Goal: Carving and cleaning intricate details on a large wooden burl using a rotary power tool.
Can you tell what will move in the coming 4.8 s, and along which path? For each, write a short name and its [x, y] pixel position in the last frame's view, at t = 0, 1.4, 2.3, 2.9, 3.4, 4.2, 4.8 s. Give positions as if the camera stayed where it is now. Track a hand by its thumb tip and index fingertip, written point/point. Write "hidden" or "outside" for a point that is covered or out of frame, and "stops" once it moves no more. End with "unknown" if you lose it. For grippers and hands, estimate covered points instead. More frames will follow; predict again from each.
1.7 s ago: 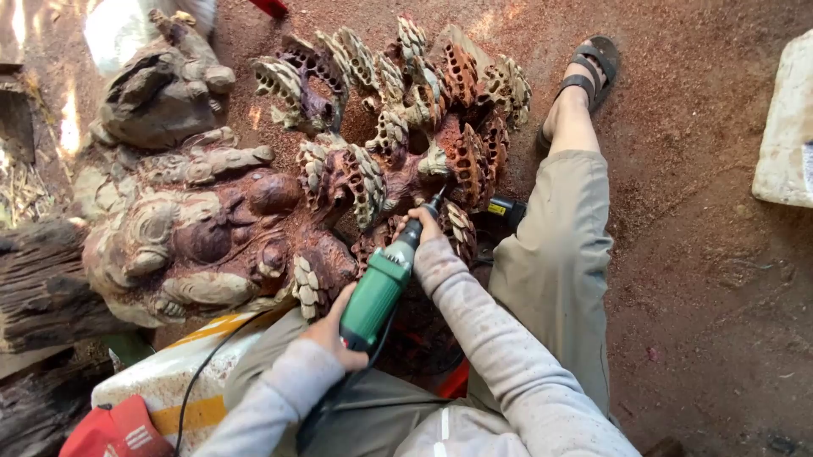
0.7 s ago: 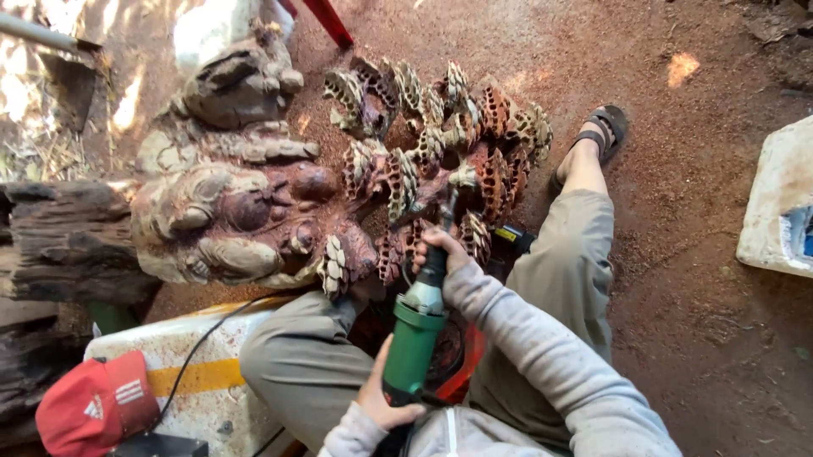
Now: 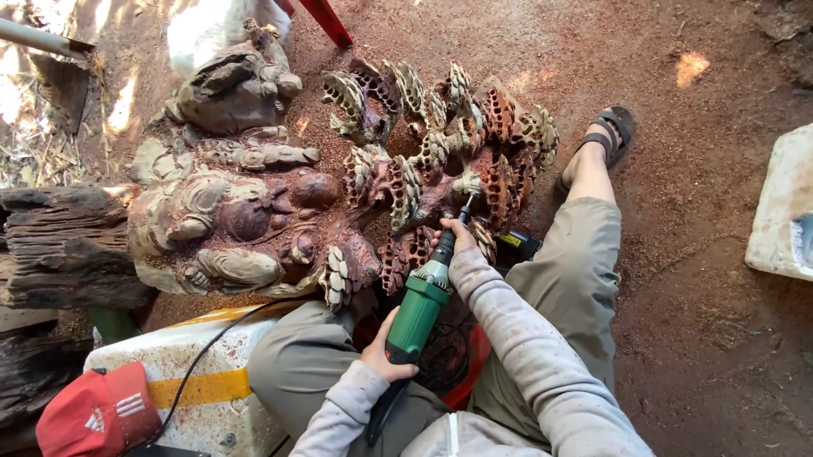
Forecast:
green rotary power tool: [423, 300] [412, 292] [411, 285] [416, 302] [428, 309] [432, 319] [437, 324]
left hand: [411, 369]/[398, 308] [390, 363]/[387, 299] [409, 349]/[390, 282] [403, 375]/[391, 308] [420, 379]/[403, 316] [440, 389]/[409, 332] [450, 398]/[417, 344]
right hand: [447, 220]/[445, 223] [444, 220]/[441, 224] [442, 212]/[440, 218] [440, 221]/[437, 224] [447, 225]/[446, 229] [432, 232]/[433, 239] [429, 238]/[431, 247]

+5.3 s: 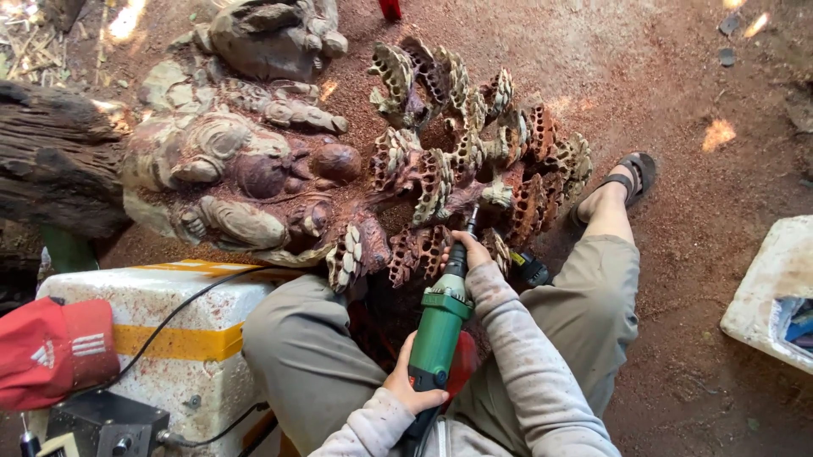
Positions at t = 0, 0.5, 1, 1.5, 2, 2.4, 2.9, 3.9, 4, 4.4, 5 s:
green rotary power tool: [442, 320] [470, 314] [457, 296] [449, 287] [449, 284] [450, 285] [449, 286] [451, 284] [451, 284] [448, 284] [448, 277]
left hand: [440, 395]/[418, 331] [462, 390]/[440, 321] [456, 362]/[437, 307] [450, 352]/[429, 298] [448, 350]/[427, 297] [449, 352]/[426, 299] [450, 353]/[425, 301] [454, 350]/[432, 299] [455, 350]/[431, 298] [453, 351]/[426, 300] [451, 342]/[428, 292]
right hand: [458, 233]/[453, 237] [497, 215]/[491, 226] [473, 215]/[470, 219] [466, 203]/[460, 205] [464, 201]/[459, 203] [462, 203]/[458, 204] [459, 204]/[456, 204] [457, 201]/[454, 203] [456, 200]/[453, 202] [455, 202]/[451, 206] [457, 194]/[453, 197]

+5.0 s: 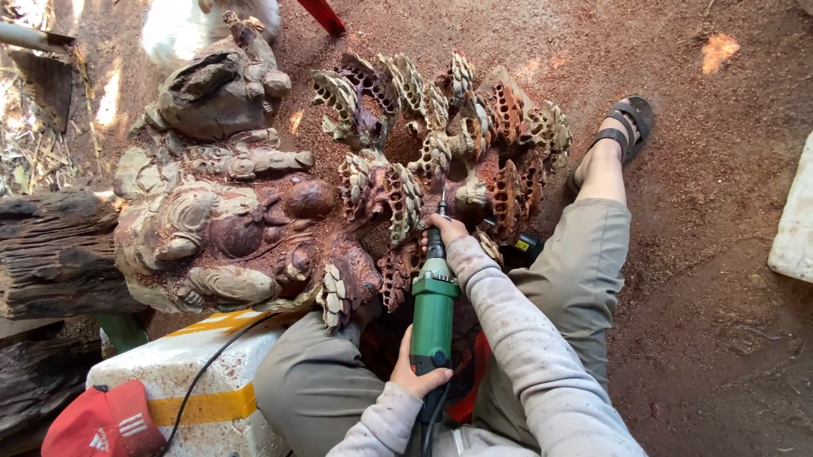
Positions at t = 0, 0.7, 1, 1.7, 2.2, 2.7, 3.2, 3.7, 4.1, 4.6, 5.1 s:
green rotary power tool: [433, 306] [404, 282] [403, 269] [399, 260] [400, 262] [401, 261] [403, 257] stops
left hand: [443, 374]/[416, 323] [395, 353]/[378, 286] [397, 333]/[374, 271] [395, 323]/[373, 259] [396, 327]/[374, 257] [382, 327]/[372, 255] [388, 321]/[379, 248] [395, 319]/[375, 254] [412, 320]/[386, 248] stops
right hand: [429, 219]/[427, 222] [434, 197]/[427, 203] [438, 195]/[428, 200] [436, 194]/[428, 202] [437, 198]/[430, 204] [445, 194]/[438, 202] [449, 195]/[443, 203] [445, 198]/[437, 206] [454, 193]/[442, 203] [446, 198]/[439, 207] [446, 197]/[430, 207]

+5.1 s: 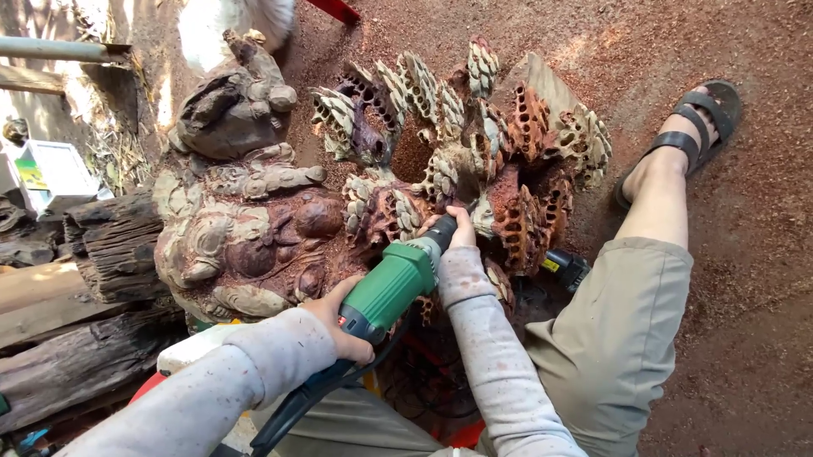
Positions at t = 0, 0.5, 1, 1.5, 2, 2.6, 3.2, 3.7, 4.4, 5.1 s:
green rotary power tool: [394, 281] [396, 276] [387, 281] [394, 283] [399, 286] [418, 303] [415, 271] [415, 271] [406, 267] [416, 285]
left hand: [381, 362]/[366, 278] [379, 354]/[368, 274] [362, 360]/[362, 271] [378, 363]/[370, 282] [388, 363]/[372, 283] [399, 373]/[389, 303] [404, 344]/[388, 267] [391, 341]/[384, 274] [376, 339]/[376, 264] [406, 356]/[384, 291]
right hand: [448, 206]/[431, 217] [433, 193]/[431, 210] [455, 210]/[452, 218] [446, 209]/[440, 217] [449, 208]/[445, 215] [455, 210]/[449, 214] [461, 189]/[459, 195] [459, 187]/[454, 194] [462, 189]/[456, 198] [449, 194]/[441, 203]

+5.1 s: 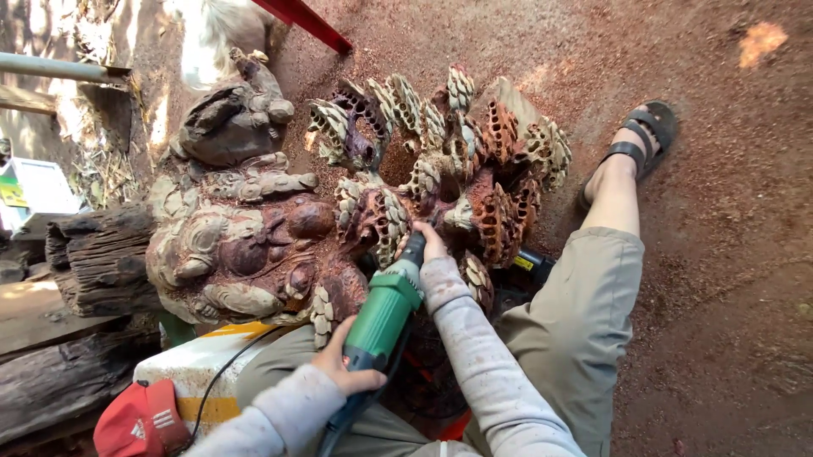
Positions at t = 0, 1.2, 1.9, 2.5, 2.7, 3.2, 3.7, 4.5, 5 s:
green rotary power tool: [387, 310] outside outside [383, 447] [378, 431] [371, 422] [374, 421] [381, 428] [376, 416]
left hand: [377, 382]/[355, 316] [444, 427]/[435, 391] [404, 451]/[400, 418] outside outside/[352, 447] outside/[346, 435] outside/[347, 435] outside/[359, 445] outside/[348, 433]
right hand: [421, 222]/[414, 231] outside outside [392, 345]/[390, 348] [396, 327]/[393, 334] [397, 315]/[391, 324] [398, 313]/[393, 320] [390, 319]/[388, 326] [400, 310]/[394, 314]

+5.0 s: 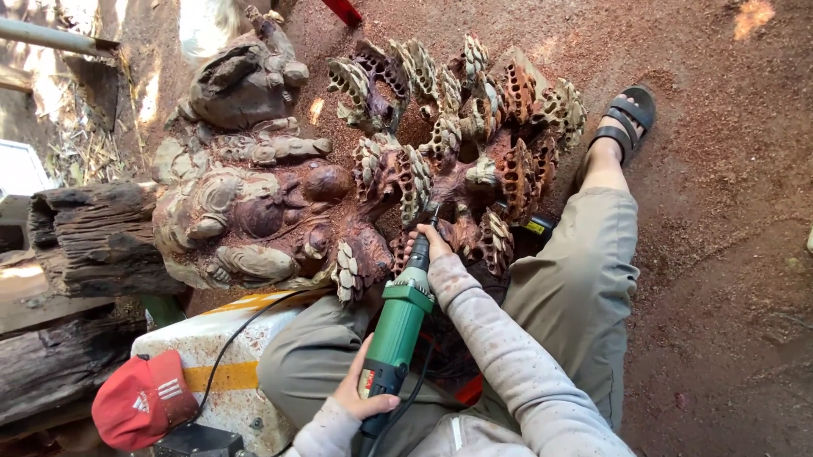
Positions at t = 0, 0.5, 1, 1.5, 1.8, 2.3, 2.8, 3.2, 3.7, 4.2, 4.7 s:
green rotary power tool: [400, 320] [400, 327] [402, 330] [413, 315] [412, 315] [399, 312] [392, 307] [400, 352] [383, 397] [362, 364] [360, 359]
left hand: [392, 404]/[373, 336] [389, 411]/[374, 341] [398, 411]/[376, 344] [402, 397]/[387, 330] [403, 396]/[387, 329] [381, 390]/[370, 321] [371, 386]/[361, 318] [393, 443]/[371, 366] outside/[362, 416] [352, 456]/[334, 380] [345, 445]/[331, 371]
right hand: [421, 225]/[413, 232] [416, 231]/[412, 237] [416, 231]/[411, 238] [429, 224]/[428, 231] [428, 223]/[427, 229] [428, 224]/[424, 230] [422, 226]/[420, 233] [423, 249]/[422, 255] [375, 300]/[373, 298] [379, 275]/[376, 277] [379, 270]/[378, 268]

